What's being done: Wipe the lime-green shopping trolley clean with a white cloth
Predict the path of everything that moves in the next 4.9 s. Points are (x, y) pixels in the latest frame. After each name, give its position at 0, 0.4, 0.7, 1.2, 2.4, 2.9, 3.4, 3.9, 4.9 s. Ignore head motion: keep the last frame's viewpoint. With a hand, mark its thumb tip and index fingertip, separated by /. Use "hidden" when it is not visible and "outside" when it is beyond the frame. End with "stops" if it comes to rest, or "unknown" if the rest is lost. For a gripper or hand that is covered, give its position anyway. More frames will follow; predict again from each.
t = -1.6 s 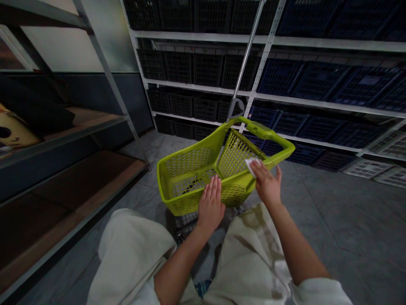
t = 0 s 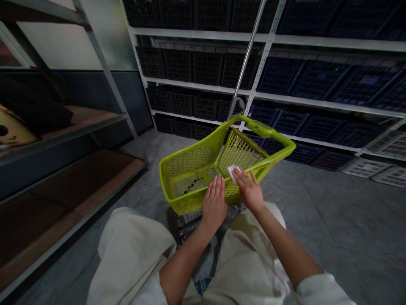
white cloth: (233, 173) (239, 169) (231, 173) (227, 175) (248, 165) (264, 159) (248, 165) (230, 174) (255, 163)
right hand: (244, 183)/(233, 171) (246, 183)/(237, 167) (243, 184)/(232, 171) (235, 188)/(226, 174) (251, 180)/(245, 166) (267, 174)/(261, 158) (255, 180)/(246, 166) (241, 187)/(230, 173) (257, 177)/(251, 163)

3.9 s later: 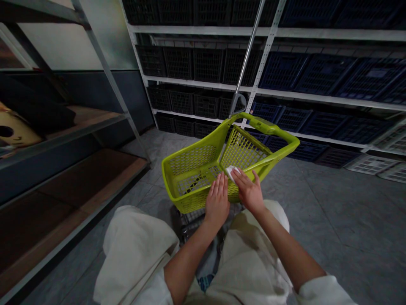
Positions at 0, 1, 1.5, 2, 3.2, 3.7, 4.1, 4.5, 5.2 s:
white cloth: (232, 172) (256, 161) (268, 156) (245, 166) (230, 173) (230, 173) (266, 157) (228, 173) (239, 169)
right hand: (243, 186)/(231, 172) (258, 175)/(252, 161) (270, 170)/(263, 155) (255, 176)/(245, 165) (241, 183)/(231, 172) (242, 184)/(231, 170) (270, 170)/(262, 156) (239, 186)/(227, 173) (251, 182)/(239, 169)

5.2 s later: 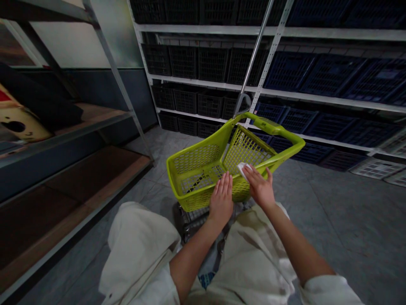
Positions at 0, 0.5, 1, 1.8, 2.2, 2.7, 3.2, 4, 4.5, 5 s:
white cloth: (243, 169) (234, 173) (261, 161) (235, 173) (265, 159) (262, 160) (236, 172) (265, 160) (243, 170) (235, 173)
right hand: (255, 182)/(243, 169) (244, 188)/(233, 173) (264, 178)/(257, 161) (243, 188)/(232, 173) (266, 174)/(261, 158) (265, 175)/(257, 160) (247, 184)/(237, 171) (268, 174)/(261, 159) (253, 183)/(243, 170) (242, 187)/(233, 173)

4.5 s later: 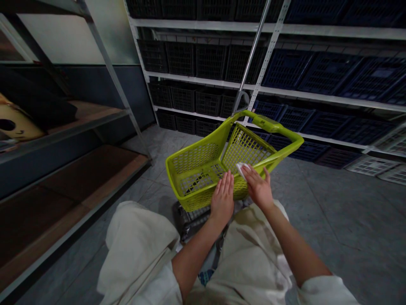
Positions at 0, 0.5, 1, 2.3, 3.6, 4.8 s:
white cloth: (242, 169) (234, 171) (250, 164) (234, 170) (247, 164) (264, 156)
right hand: (251, 181)/(242, 168) (241, 185)/(232, 171) (253, 177)/(246, 163) (242, 184)/(232, 171) (257, 176)/(247, 163) (267, 170)/(260, 156)

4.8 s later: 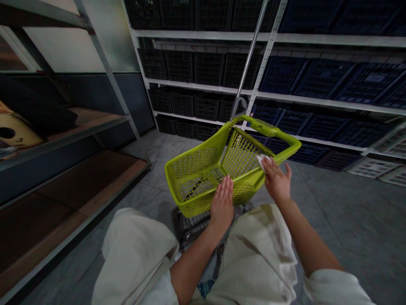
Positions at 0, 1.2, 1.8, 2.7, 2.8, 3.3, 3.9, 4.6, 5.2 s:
lime-green shopping trolley: (221, 169) (221, 168) (220, 169) (218, 160) (217, 160) (202, 163) (189, 178) (195, 179) (196, 178)
white cloth: (262, 161) (263, 160) (257, 164) (246, 155) (243, 154) (223, 161) (232, 171) (271, 151) (256, 157)
left hand: (228, 199)/(231, 179) (229, 200)/(231, 179) (229, 199)/(232, 179) (213, 181)/(217, 165) (210, 180)/(214, 164) (188, 185)/(191, 170) (221, 195)/(225, 171) (230, 193)/(233, 172) (229, 193)/(234, 172)
right hand: (265, 175)/(258, 161) (264, 176)/(258, 161) (259, 179)/(252, 163) (250, 166)/(244, 155) (247, 166)/(240, 154) (227, 173)/(220, 161) (244, 184)/(234, 171) (273, 165)/(264, 152) (262, 173)/(252, 159)

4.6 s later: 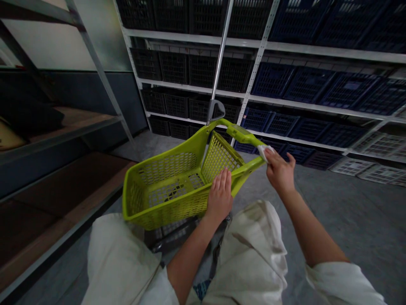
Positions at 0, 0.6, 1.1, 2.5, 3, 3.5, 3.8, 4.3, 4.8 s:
white cloth: (264, 152) (250, 158) (254, 159) (261, 155) (261, 155) (260, 155) (237, 168) (232, 169) (232, 170)
right hand: (266, 165)/(258, 153) (256, 172)/(247, 159) (265, 165)/(254, 157) (264, 167)/(255, 155) (263, 168)/(254, 155) (264, 168)/(254, 154) (249, 177)/(236, 166) (246, 177)/(233, 167) (244, 179)/(232, 167)

